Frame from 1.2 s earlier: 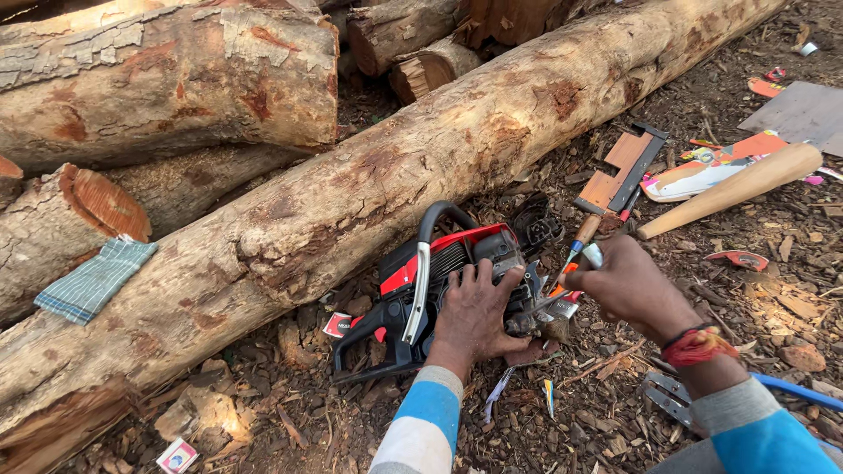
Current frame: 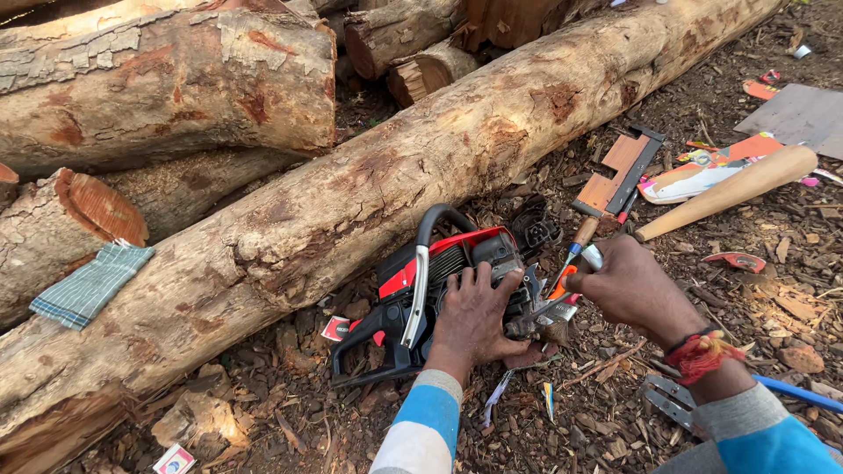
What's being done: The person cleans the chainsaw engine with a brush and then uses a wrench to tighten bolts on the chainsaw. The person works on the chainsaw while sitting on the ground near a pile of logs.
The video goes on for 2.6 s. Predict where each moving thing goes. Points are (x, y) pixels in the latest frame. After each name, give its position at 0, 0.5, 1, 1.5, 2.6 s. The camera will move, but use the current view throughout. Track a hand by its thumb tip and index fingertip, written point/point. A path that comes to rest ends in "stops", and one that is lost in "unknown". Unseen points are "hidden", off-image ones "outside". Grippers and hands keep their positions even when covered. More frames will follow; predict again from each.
silver T-shaped socket wrench: (587, 270) (589, 270) (582, 255) (588, 267) (621, 304)
right hand: (571, 279)/(583, 288) (573, 283)/(592, 290) (565, 264)/(572, 263) (569, 265)/(571, 254) (545, 319)/(547, 314)

